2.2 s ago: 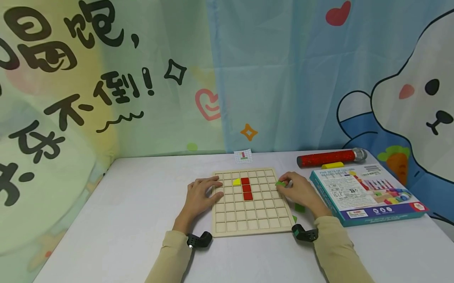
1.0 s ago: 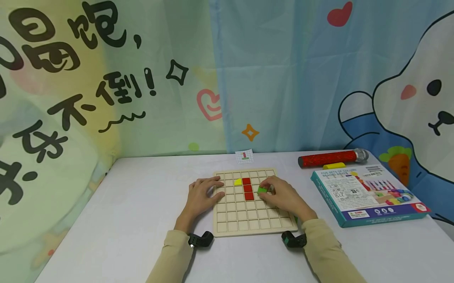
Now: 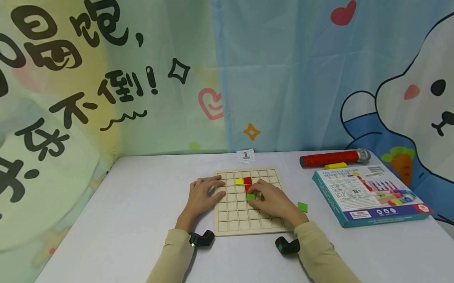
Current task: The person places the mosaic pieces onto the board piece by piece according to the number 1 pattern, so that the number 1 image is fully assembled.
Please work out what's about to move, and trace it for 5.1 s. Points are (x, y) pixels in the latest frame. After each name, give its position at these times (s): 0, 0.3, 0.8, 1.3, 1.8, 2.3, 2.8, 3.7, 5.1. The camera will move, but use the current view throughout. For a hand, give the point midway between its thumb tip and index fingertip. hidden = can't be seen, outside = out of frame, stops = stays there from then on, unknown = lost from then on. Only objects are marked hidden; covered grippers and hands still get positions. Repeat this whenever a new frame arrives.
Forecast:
green square tile: (251, 197) (247, 200) (243, 203) (242, 204) (243, 205) (242, 205) (236, 203) stops
green square tile: (296, 220) (296, 220) (296, 220) (296, 220) (296, 220) (296, 220) (296, 220) (296, 220) (286, 195)
right hand: (253, 197) (249, 200) (246, 203) (245, 204) (245, 203) (245, 203) (257, 195) (293, 208) (288, 195)

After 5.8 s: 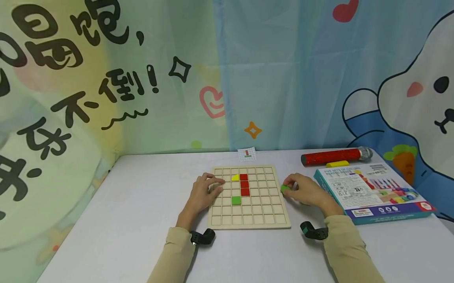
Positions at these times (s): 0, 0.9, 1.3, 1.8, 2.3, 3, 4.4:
green square tile: (284, 189) (276, 189) (272, 191) (267, 193) (261, 196) (253, 199) (247, 201)
right hand: (288, 187) (279, 188) (275, 190) (270, 192) (263, 195) (256, 198) (253, 199)

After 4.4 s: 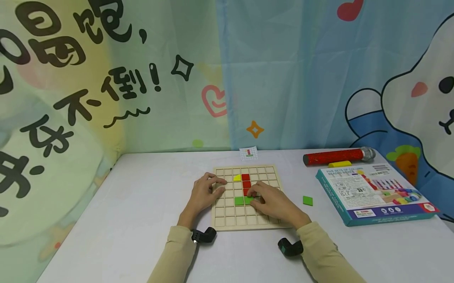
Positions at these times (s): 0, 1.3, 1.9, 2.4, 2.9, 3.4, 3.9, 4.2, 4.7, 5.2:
green square tile: (308, 200) hidden hidden hidden (301, 190) (302, 189) (300, 188) (300, 187) (294, 187) (287, 186)
right hand: (254, 198) (271, 194) (290, 194) (289, 189) (297, 190) (299, 190) (298, 188) (298, 188) (295, 185) (293, 182)

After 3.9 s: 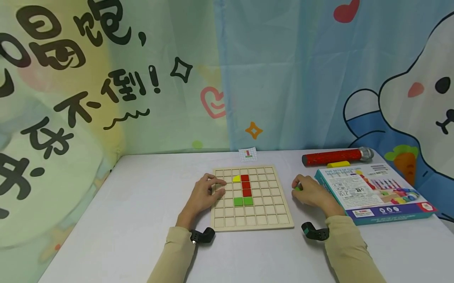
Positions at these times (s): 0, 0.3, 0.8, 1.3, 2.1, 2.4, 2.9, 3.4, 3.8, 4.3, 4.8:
green square tile: (299, 188) (299, 187) (293, 187) (286, 187) (278, 187) (274, 190) (267, 194) (263, 197) (261, 197) stops
right hand: (297, 189) (297, 188) (294, 185) (292, 182) (285, 184) (281, 187) (273, 192) (270, 195) (267, 195) stops

